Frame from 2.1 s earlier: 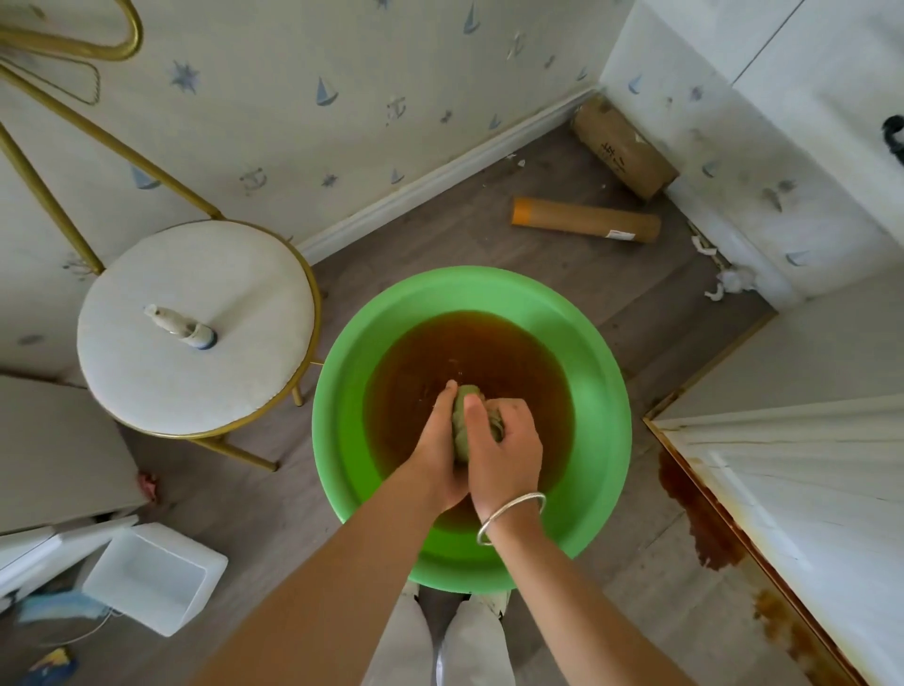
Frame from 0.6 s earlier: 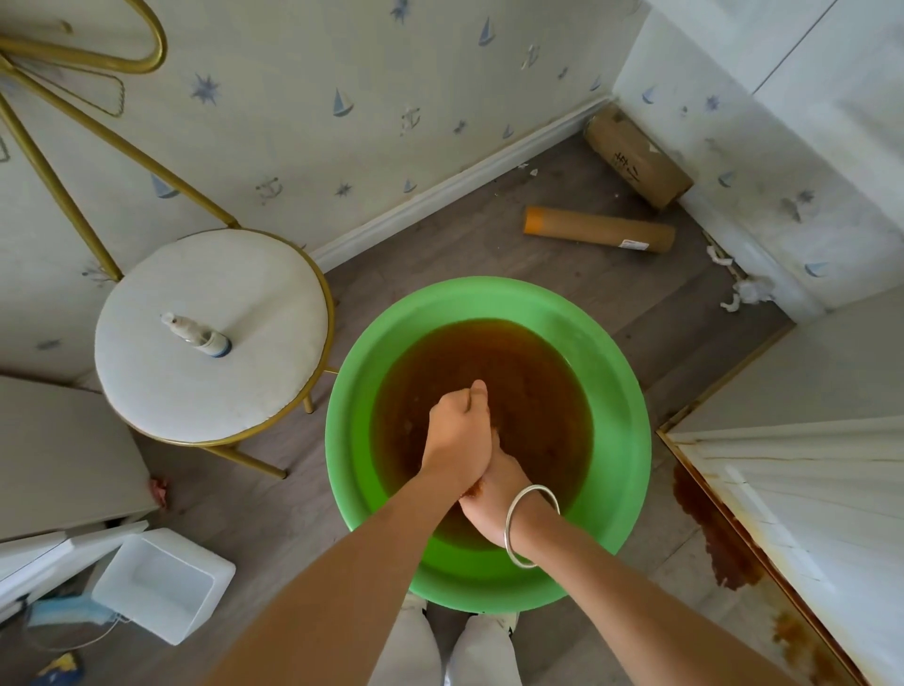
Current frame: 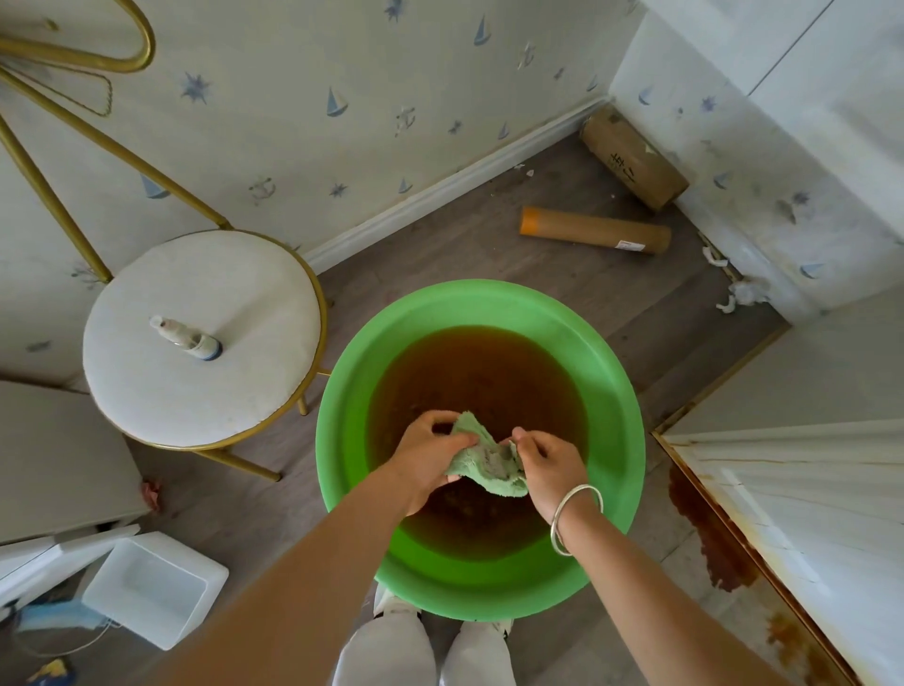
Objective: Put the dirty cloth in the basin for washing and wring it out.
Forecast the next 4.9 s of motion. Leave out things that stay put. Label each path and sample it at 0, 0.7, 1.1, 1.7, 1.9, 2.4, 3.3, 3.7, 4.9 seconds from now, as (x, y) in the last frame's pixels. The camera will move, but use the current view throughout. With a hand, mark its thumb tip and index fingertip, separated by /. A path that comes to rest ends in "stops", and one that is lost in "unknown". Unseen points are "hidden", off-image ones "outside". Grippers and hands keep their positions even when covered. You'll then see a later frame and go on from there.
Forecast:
green cleaning cloth: (487, 458) (478, 429) (483, 430) (494, 433) (493, 418) (481, 459) hidden hidden (637, 451)
left hand: (480, 440)/(467, 417) (444, 430)/(463, 384) (456, 461)/(462, 402) (484, 427)/(505, 412) (465, 385)/(466, 378) (478, 378)/(491, 393) (491, 363)/(497, 405) (454, 383)/(470, 419) (559, 398)/(542, 406)
right hand: (518, 427)/(506, 459) (505, 427)/(531, 386) (498, 452)/(490, 430) (473, 452)/(482, 431) (510, 432)/(511, 390) (524, 420)/(506, 406) (462, 464)/(479, 438) (456, 502)/(473, 458) (760, 394)/(697, 352)

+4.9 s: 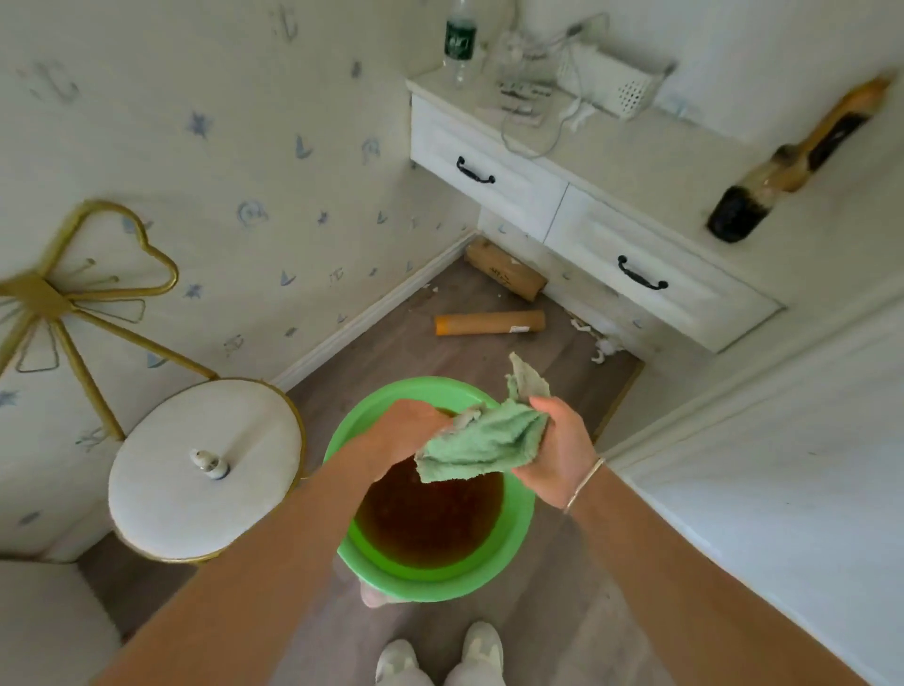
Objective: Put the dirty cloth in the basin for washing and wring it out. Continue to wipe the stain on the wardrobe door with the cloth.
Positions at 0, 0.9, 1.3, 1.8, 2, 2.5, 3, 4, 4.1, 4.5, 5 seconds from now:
green cleaning cloth: (487, 436) outside outside outside outside outside outside outside outside outside outside
left hand: (455, 423)/(447, 428) outside outside outside outside outside outside outside outside outside outside
right hand: (524, 400)/(492, 389) outside outside outside outside outside outside outside outside outside outside

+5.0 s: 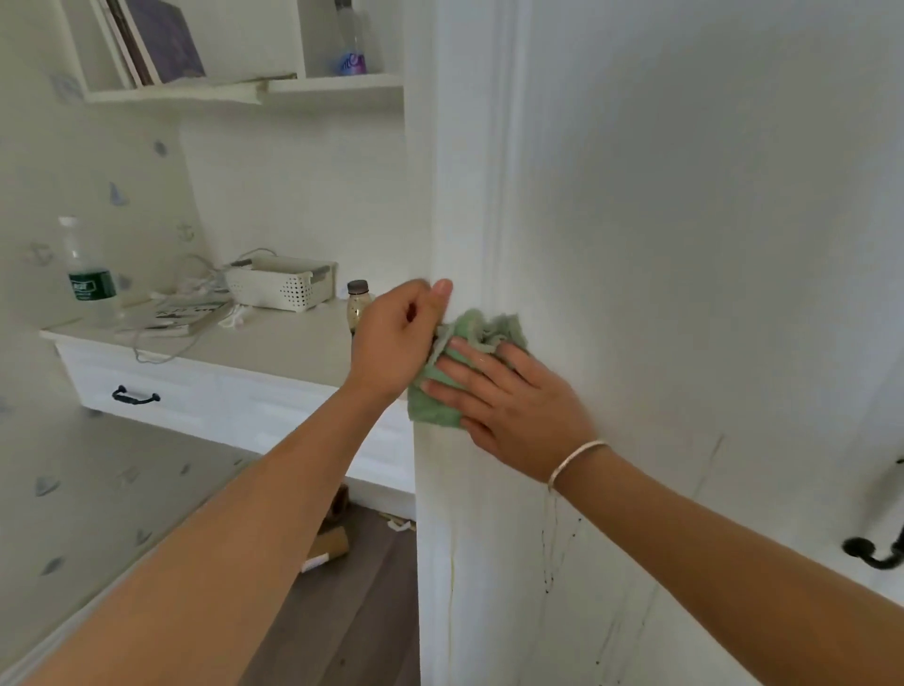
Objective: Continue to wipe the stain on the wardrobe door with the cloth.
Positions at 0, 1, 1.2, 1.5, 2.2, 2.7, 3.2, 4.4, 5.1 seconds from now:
green cleaning cloth: (463, 365) (728, 437) (846, 461) (871, 441) (537, 521) (691, 503) (798, 500) (714, 567) (568, 512)
left hand: (443, 279)/(421, 327) (519, 434)/(487, 396) (596, 458)/(581, 457) (603, 450)/(577, 459) (554, 451)/(519, 468) (572, 471)/(538, 490) (617, 505)/(577, 529) (568, 509)/(538, 524) (469, 445)/(454, 476)
right hand: (469, 402)/(437, 358) (668, 468)/(704, 415) (764, 467)/(854, 436) (784, 445)/(871, 418) (540, 562)/(522, 522) (626, 515)/(670, 477) (731, 508)/(807, 474) (667, 577)/(697, 542) (547, 540)/(546, 496)

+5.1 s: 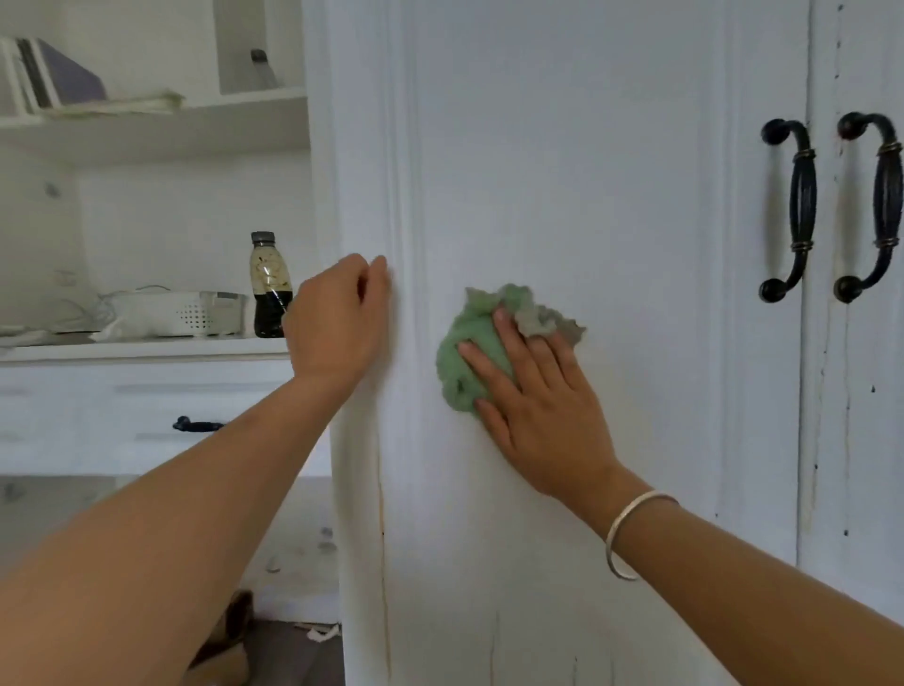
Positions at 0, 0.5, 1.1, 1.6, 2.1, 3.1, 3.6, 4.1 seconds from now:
green cleaning cloth: (497, 344) (361, 458) (363, 608) (381, 533) (385, 593) (400, 662) outside outside
left hand: (374, 253)/(360, 303) (334, 305)/(324, 347) (337, 321)/(321, 367) (365, 401)/(342, 437) (363, 471)/(344, 511) (368, 544)/(351, 587) (370, 602)/(350, 651) (380, 685)/outside
right hand: (480, 388)/(471, 333) (396, 482)/(360, 454) (419, 626)/(387, 610) (402, 575)/(365, 534) (408, 637)/(378, 593) outside/(367, 662) outside outside

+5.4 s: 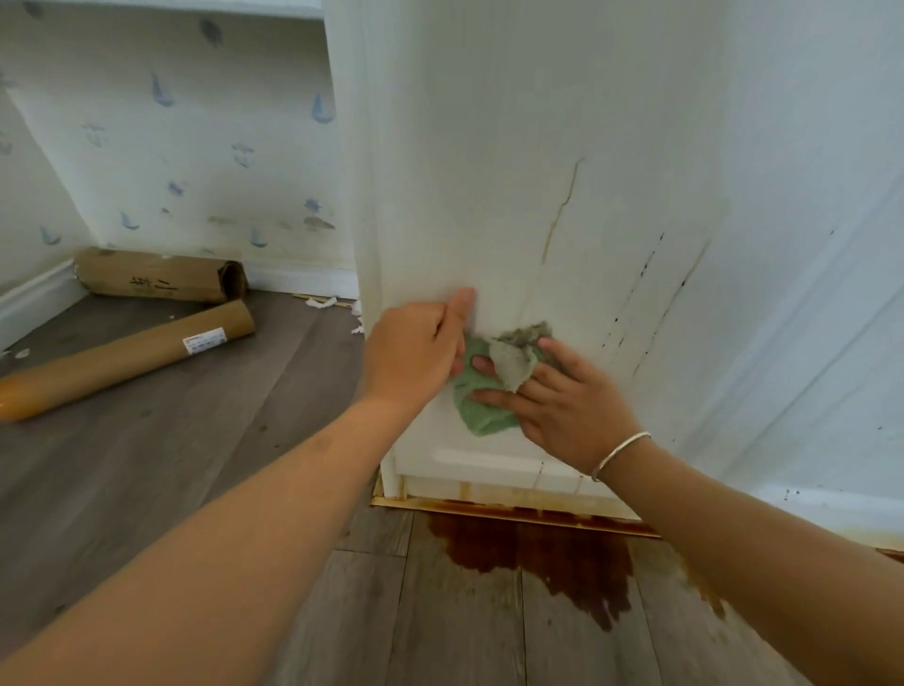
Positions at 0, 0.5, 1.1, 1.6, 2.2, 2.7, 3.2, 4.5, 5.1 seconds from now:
green cleaning cloth: (500, 375) (471, 407) (499, 452) (533, 271) (537, 243) (699, 194) (731, 209) (593, 442) (508, 458)
left hand: (461, 284)/(462, 353) (471, 275)/(442, 345) (476, 285)/(436, 348) (470, 277)/(437, 345) (476, 276)/(463, 326) (620, 199)/(556, 235) (632, 191)/(552, 253) (596, 301)/(536, 335) (594, 302)/(533, 337)
right hand: (531, 401)/(483, 378) (534, 426)/(504, 417) (528, 475)/(481, 445) (546, 313)/(504, 268) (529, 300)/(503, 241) (618, 255)/(668, 172) (630, 240)/(719, 162) (574, 412)/(614, 448) (471, 457)/(511, 466)

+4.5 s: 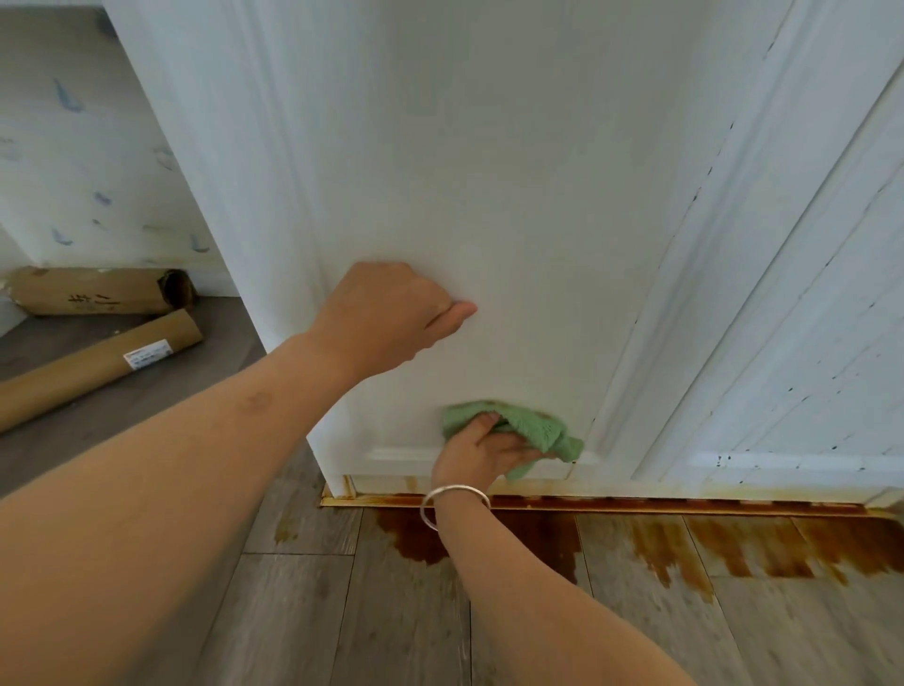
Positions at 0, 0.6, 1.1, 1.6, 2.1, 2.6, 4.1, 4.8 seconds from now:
green cleaning cloth: (516, 431) (437, 454) (512, 464) (477, 462) (466, 463) (565, 468) (663, 275) outside
left hand: (475, 293)/(424, 331) (474, 294)/(422, 333) (469, 292)/(421, 334) (469, 294)/(419, 335) (470, 292)/(418, 335) (508, 295)/(448, 334) (568, 284)/(510, 332) (613, 130)/(560, 192)
right hand: (492, 404)/(540, 436) (396, 457)/(443, 462) (483, 457)/(524, 467) (458, 476)/(466, 470) (446, 459)/(468, 460) (526, 463)/(561, 464) (566, 306)/(673, 231) (678, 21)/outside

